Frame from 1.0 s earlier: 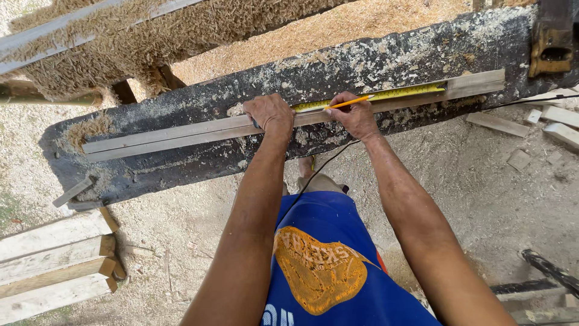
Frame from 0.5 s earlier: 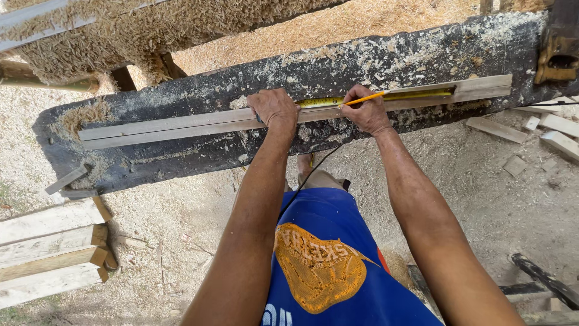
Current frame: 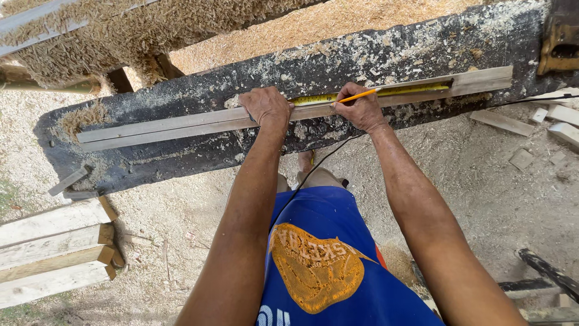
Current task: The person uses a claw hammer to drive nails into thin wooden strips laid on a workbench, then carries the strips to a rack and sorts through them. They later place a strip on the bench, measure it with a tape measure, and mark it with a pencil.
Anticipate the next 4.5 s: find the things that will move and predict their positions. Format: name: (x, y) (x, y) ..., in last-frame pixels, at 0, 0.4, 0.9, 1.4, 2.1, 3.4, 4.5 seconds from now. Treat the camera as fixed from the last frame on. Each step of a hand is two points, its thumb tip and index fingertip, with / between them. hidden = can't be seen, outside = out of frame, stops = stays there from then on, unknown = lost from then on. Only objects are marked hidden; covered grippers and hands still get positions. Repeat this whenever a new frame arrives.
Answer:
tape measure with yellow blade: (306, 100) (305, 99) (309, 101) (366, 187) outside hidden outside
orange pencil: (356, 96) (358, 94) (367, 93) (402, 171) outside outside hidden
left hand: (294, 109)/(269, 106) (292, 109)/(268, 106) (295, 108)/(270, 106) (368, 173)/(338, 163) outside/(470, 325) outside outside
right hand: (333, 104)/(339, 101) (333, 104)/(338, 101) (340, 96)/(344, 97) (390, 173)/(394, 176) outside outside outside

